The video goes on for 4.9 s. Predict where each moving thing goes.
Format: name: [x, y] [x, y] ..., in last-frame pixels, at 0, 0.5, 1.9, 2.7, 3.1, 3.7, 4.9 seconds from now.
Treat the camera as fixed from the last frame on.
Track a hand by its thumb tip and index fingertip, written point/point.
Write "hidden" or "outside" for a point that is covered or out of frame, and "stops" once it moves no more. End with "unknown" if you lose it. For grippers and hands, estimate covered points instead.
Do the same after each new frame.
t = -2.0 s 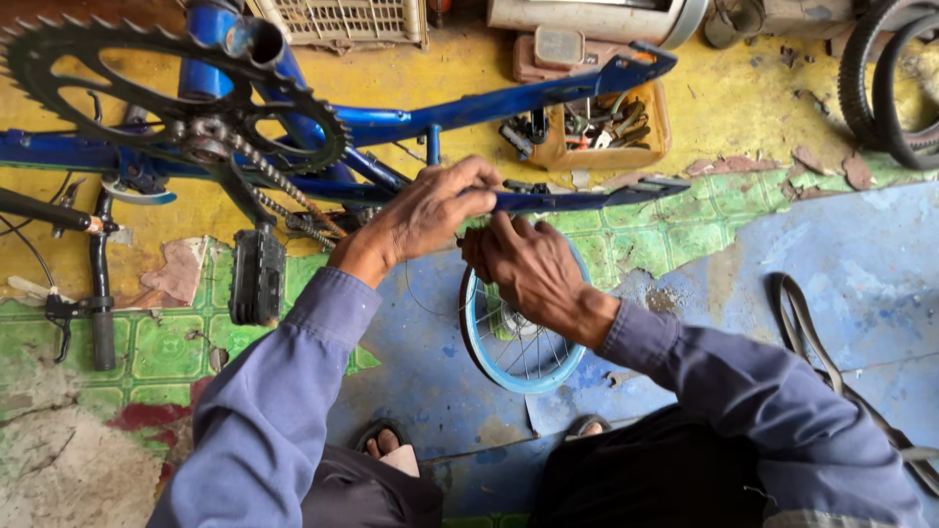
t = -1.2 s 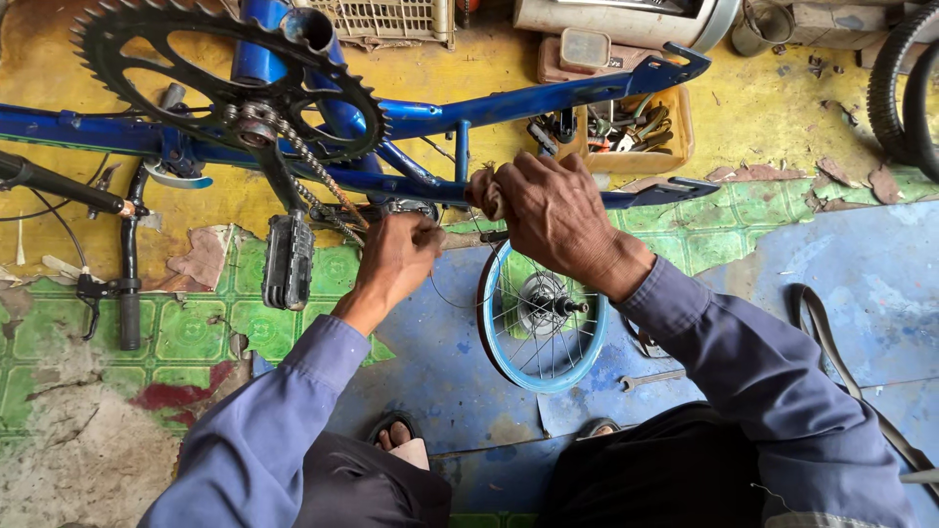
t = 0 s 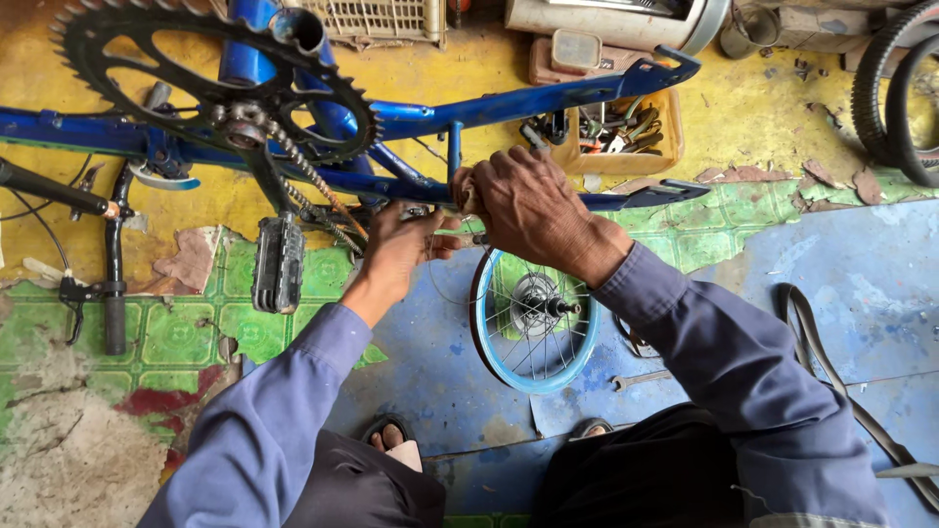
dirty brown rag: [465, 191] [506, 198] [479, 197] [489, 210] [508, 292] [378, 221] hidden
left hand: [436, 215]/[437, 208] [435, 219]/[436, 215] [404, 199]/[421, 209] [408, 204]/[428, 218] [391, 237]/[398, 235] [374, 252]/[375, 248] [358, 201]/[354, 172]
right hand: [477, 202]/[486, 190] [535, 213]/[539, 203] [498, 206]/[507, 201] [500, 214]/[490, 212] [511, 296]/[515, 289] [381, 202]/[381, 188] [423, 178]/[394, 178]

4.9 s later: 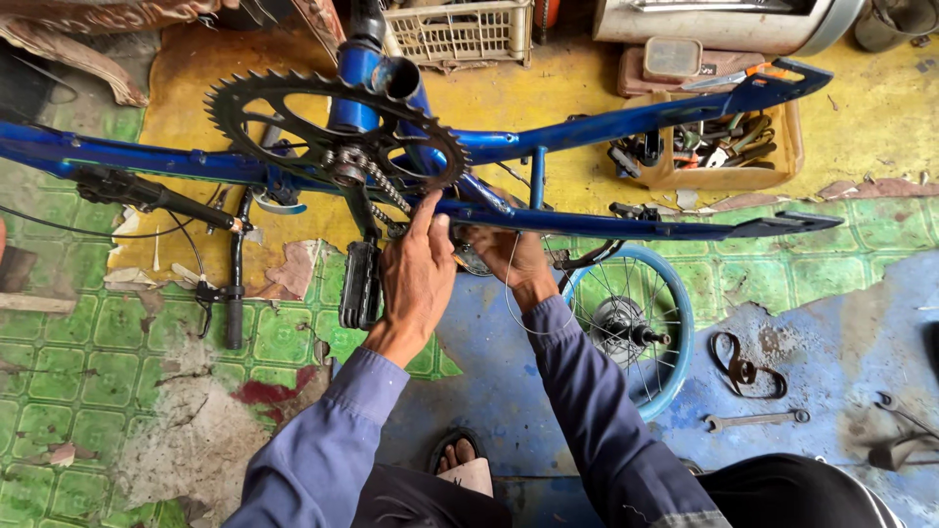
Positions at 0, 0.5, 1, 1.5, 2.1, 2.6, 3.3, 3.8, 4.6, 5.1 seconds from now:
dirty brown rag: hidden [490, 199] [434, 200] [458, 190] [502, 223] [537, 251] [517, 127] [555, 52] [488, 87] [559, 106]
left hand: [443, 219]/[440, 191] [465, 200]/[464, 202] [410, 223]/[405, 206] [462, 228]/[471, 222] [473, 222]/[469, 195] [490, 230]/[464, 191] [484, 182]/[482, 203] [487, 175]/[481, 196] [489, 179]/[486, 195] [486, 179]/[479, 178]
right hand: [504, 195]/[476, 195] [505, 182]/[480, 180] [468, 197]/[456, 198] [504, 195]/[477, 202] [522, 206]/[507, 197] [555, 241]/[545, 243] [538, 127]/[516, 107] [552, 85]/[551, 80] [472, 114]/[456, 104] [545, 113]/[534, 118]

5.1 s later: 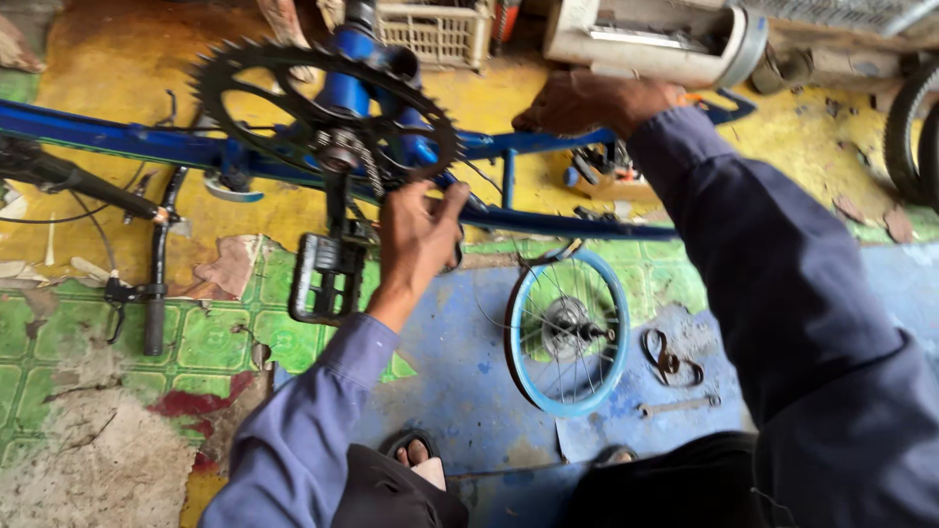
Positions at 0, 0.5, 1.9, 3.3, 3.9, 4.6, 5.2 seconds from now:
dirty brown rag: [528, 120] [443, 408] hidden hidden hidden hidden hidden
left hand: [467, 185]/[456, 184] [462, 187]/[445, 196] [458, 191]/[445, 212] [459, 192]/[437, 218] [461, 191]/[443, 216] [461, 191]/[442, 215] [456, 186]/[437, 209]
right hand: [516, 126]/[503, 130] [462, 423]/[443, 405] [428, 221]/[420, 218] [398, 208]/[380, 206] [446, 223]/[446, 217] [410, 206]/[410, 197] [406, 250]/[406, 232]

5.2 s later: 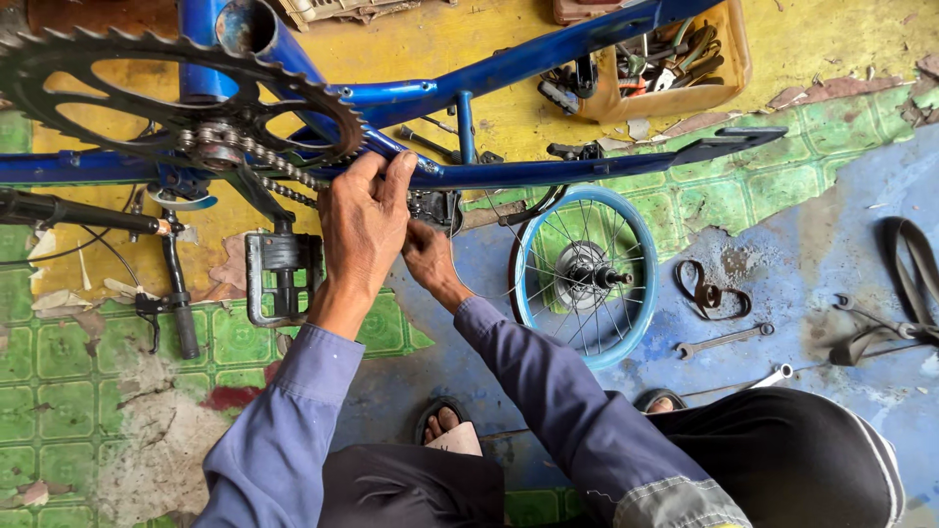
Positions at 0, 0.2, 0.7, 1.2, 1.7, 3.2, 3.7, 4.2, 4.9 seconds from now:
dirty brown rag: hidden hidden hidden hidden hidden [599, 207] [649, 166] [664, 63] [706, 23]
left hand: [410, 154]/[399, 182] [409, 154]/[396, 186] [413, 157]/[401, 193] [414, 158]/[404, 188] [409, 157]/[394, 188] [566, 189]/[553, 148] [562, 185]/[528, 163] [566, 184]/[531, 169] [578, 189]/[542, 159]
right hand: [398, 226]/[397, 207] [440, 208]/[442, 187] [420, 195]/[417, 175] [409, 196]/[413, 178] [394, 200]/[396, 195] [625, 187]/[614, 187] [735, 155]/[697, 125] [724, 19]/outside outside

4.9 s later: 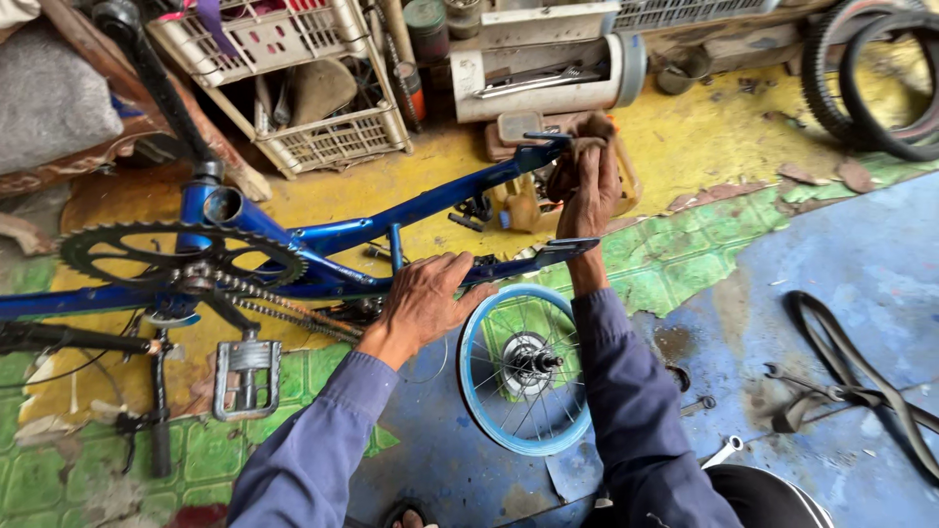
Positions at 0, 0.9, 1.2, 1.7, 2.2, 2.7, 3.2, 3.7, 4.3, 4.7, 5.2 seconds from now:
dirty brown rag: [569, 169] [556, 134] [569, 181] [553, 191] [511, 287] [530, 265] [461, 347] [473, 430] [549, 429] [571, 407] [604, 377]
small spoked wheel with light blue rim: [527, 365] [527, 365] [527, 365] [527, 365] [527, 365] [527, 365] [528, 359] [525, 365] [523, 362] [528, 354] [539, 344]
left hand: [495, 291]/[466, 270] [492, 289]/[469, 246] [493, 292]/[469, 254] [495, 294]/[468, 256] [495, 328]/[493, 312] [459, 333]/[457, 352] [453, 341]/[460, 353] [443, 356]/[452, 365] [444, 353]/[452, 364] [450, 345]/[457, 360] [487, 313]/[487, 330]
right hand: [590, 148]/[580, 134] [565, 115]/[550, 140] [573, 144]/[563, 177] [567, 153]/[552, 174] [499, 276]/[500, 274] [513, 273]/[517, 266] [470, 359]/[459, 345] [488, 445]/[469, 428] [568, 437]/[538, 423] [584, 416]/[564, 401] [609, 383]/[605, 377]

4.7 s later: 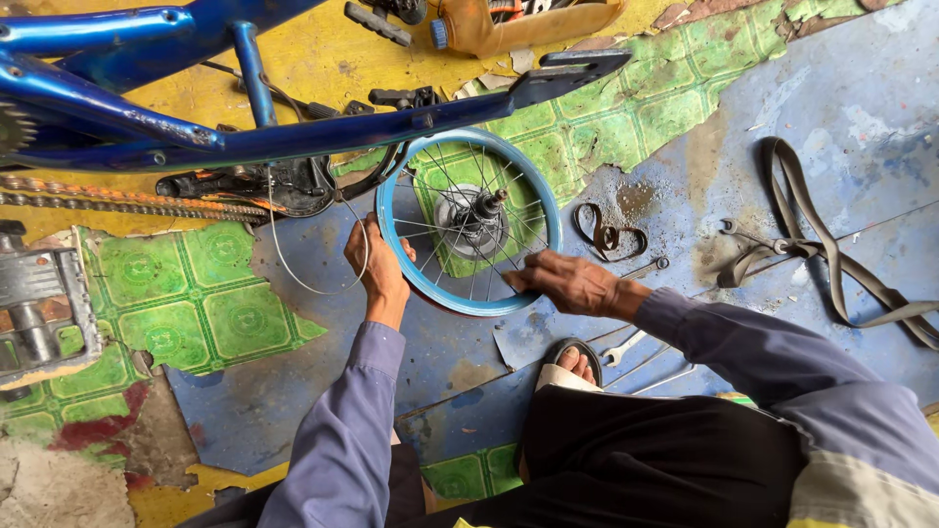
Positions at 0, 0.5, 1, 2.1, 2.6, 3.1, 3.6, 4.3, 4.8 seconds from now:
dirty brown rag: [518, 279] [553, 240] [551, 189] [545, 223] [523, 277] [520, 214] [500, 262] [493, 279] [497, 267]
small spoked wheel with light blue rim: [469, 223] [485, 208] [566, 181] [565, 173] [573, 185] [555, 164] [537, 169] [543, 172] [535, 173]
left hand: [370, 213]/[380, 231] [415, 173]/[416, 195] [522, 136]/[505, 128] [503, 124]/[487, 123] [525, 160]/[506, 147] [518, 157]/[487, 142] [514, 132]/[486, 111] [514, 143]/[487, 111] [509, 145]/[483, 121]
right hand: [532, 286]/[510, 272] [558, 247]/[553, 241] [552, 191]/[551, 179] [542, 226]/[538, 210] [533, 283]/[524, 285] [513, 205]/[513, 203] [501, 271]/[499, 268] [499, 293]/[491, 284] [499, 279]/[489, 272]

